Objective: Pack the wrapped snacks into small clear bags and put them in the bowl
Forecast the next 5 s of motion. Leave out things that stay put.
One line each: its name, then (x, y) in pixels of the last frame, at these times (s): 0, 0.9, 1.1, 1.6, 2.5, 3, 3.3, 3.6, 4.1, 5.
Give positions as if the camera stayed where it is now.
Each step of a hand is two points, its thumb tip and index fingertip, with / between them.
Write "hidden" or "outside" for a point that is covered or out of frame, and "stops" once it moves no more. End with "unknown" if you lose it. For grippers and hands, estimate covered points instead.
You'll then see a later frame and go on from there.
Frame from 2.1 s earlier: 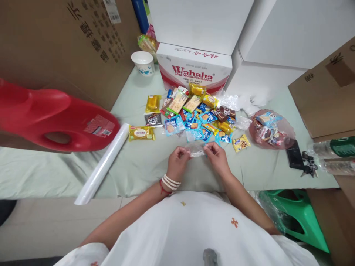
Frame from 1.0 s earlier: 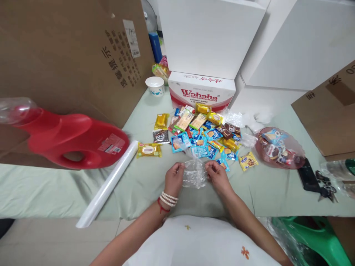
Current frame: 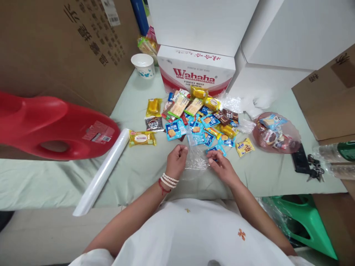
clear plastic wrap sheet: (197, 156) (195, 160) (197, 161) (195, 164) (202, 166) (206, 165) (205, 166) (204, 164) stops
left hand: (187, 148)/(187, 153) (188, 153)/(181, 143) (190, 146)/(187, 144) (187, 142)/(190, 147) (193, 159)/(189, 163) (207, 165)/(199, 168) (204, 163)/(196, 168) (199, 159)/(192, 163) (194, 154)/(186, 155) (211, 170)/(203, 174)
right hand: (206, 160)/(207, 156) (204, 149)/(205, 153) (205, 150)/(205, 155) (204, 151)/(203, 155) (217, 147)/(216, 154) (210, 151)/(210, 155) (210, 152)/(210, 156) (223, 154)/(217, 158) (218, 166)/(217, 170) (209, 165)/(207, 168)

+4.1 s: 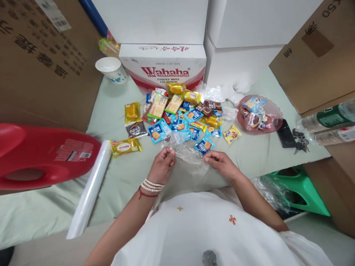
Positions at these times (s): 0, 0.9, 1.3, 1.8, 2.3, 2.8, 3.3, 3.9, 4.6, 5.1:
clear plastic wrap sheet: (189, 158) (189, 158) (186, 156) (181, 158) (179, 157) (180, 160) (179, 161) (180, 161) (184, 162) (181, 161)
left hand: (178, 151)/(172, 154) (196, 164)/(192, 169) (172, 161)/(170, 166) (173, 172)/(173, 176) (173, 159)/(172, 157) (158, 153)/(160, 159) (163, 155)/(167, 158) (170, 159)/(172, 171) (173, 156)/(173, 164) (145, 145)/(152, 153)
right hand: (204, 159)/(205, 163) (194, 160)/(195, 163) (206, 153)/(207, 158) (187, 147)/(187, 152) (181, 148)/(181, 151) (198, 157)/(198, 152) (191, 150)/(190, 154) (186, 152)/(184, 150) (188, 149)/(190, 152) (201, 138)/(202, 143)

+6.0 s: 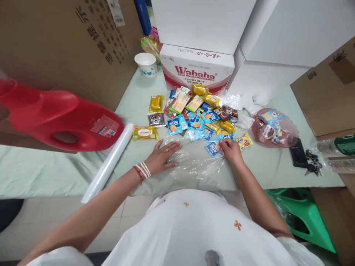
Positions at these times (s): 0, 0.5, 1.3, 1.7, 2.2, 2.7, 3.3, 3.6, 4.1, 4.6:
clear plastic wrap sheet: (196, 163) (190, 160) (189, 160) (189, 163) (184, 165) (195, 157) (193, 163) stops
pair of green-edged cracker packets: (195, 103) (195, 103) (195, 103) (195, 103) (195, 103) (195, 103) (195, 103) (193, 103) (179, 99) (198, 119)
left hand: (178, 164)/(182, 147) (180, 164)/(183, 145) (168, 156)/(167, 165) (182, 169)/(172, 170) (162, 167)/(157, 167) (188, 156)/(189, 148) (177, 168)/(177, 148) (176, 171)/(177, 148) (176, 169)/(177, 149) (174, 169)/(178, 148)
right hand: (219, 141)/(219, 145) (204, 166)/(200, 156) (189, 173)/(181, 162) (188, 175)/(181, 158) (187, 176)/(182, 155) (191, 176)/(184, 165) (210, 165)/(203, 161) (198, 108)/(191, 104) (187, 108)/(183, 99) (194, 129)/(198, 119)

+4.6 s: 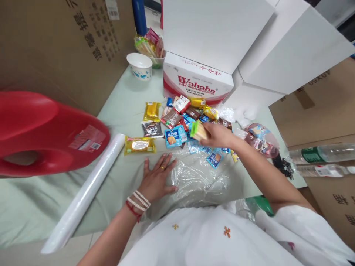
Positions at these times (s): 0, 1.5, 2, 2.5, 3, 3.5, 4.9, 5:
clear plastic wrap sheet: (195, 177) (200, 167) (200, 165) (197, 162) (186, 162) (188, 164) (191, 163) (189, 161)
pair of green-edged cracker packets: (200, 132) (199, 167) (199, 167) (199, 167) (189, 164) (190, 165) (191, 164) (188, 162)
left hand: (173, 185)/(177, 161) (175, 163)/(174, 167) (185, 174)/(175, 155) (181, 159)/(179, 159) (175, 156)/(176, 155) (179, 157)/(180, 162) (192, 177)/(200, 165) (192, 177)/(199, 166)
right hand: (199, 142)/(201, 132) (223, 164)/(219, 165) (197, 153)/(189, 139) (188, 150)/(188, 147) (198, 173)/(189, 168) (202, 171)/(196, 158) (202, 162)/(201, 164) (198, 162)/(195, 165)

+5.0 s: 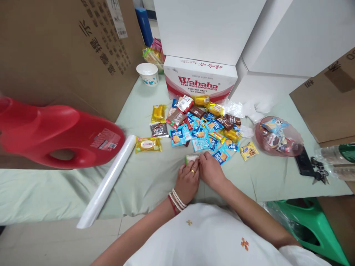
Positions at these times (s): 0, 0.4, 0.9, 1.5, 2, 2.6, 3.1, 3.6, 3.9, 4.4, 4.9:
clear plastic wrap sheet: (193, 160) (193, 166) (198, 166) hidden hidden (286, 135) stops
pair of green-edged cracker packets: (193, 160) (193, 167) (198, 167) hidden hidden (286, 135) stops
clear plastic wrap sheet: (246, 132) (246, 132) (246, 132) (246, 132) (246, 132) (231, 143) (230, 155) (213, 156) (212, 159) (213, 158) (220, 159)
left hand: (196, 176)/(204, 165) (192, 173)/(192, 155) (199, 167)/(198, 160) (183, 170)/(187, 167) (166, 190)/(165, 187) (191, 164)/(192, 169) (213, 163)/(210, 165) (212, 161)/(207, 165) (210, 162)/(209, 168) (210, 161)/(207, 168) (209, 161)/(204, 169)
right hand: (202, 161)/(199, 163) (196, 171)/(194, 160) (206, 164)/(202, 169) unknown

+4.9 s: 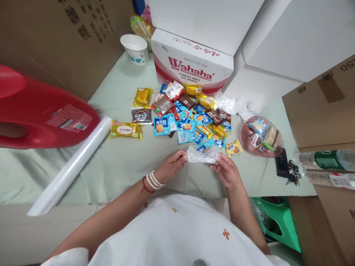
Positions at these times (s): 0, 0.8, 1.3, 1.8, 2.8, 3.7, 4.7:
clear plastic wrap sheet: (202, 154) (201, 155) (187, 151) (188, 150) (186, 160) (199, 161) (188, 165)
left hand: (189, 156)/(185, 163) (191, 150)/(189, 159) (169, 142)/(168, 143) (189, 144)/(185, 149) (174, 143)/(185, 146) (178, 146)/(190, 149) (176, 160)/(174, 158)
right hand: (217, 157)/(216, 161) (222, 154)/(218, 153) (208, 163)/(206, 165) (191, 168)/(191, 163) (210, 155)/(209, 156) (203, 164)/(202, 155) (194, 171)/(192, 168)

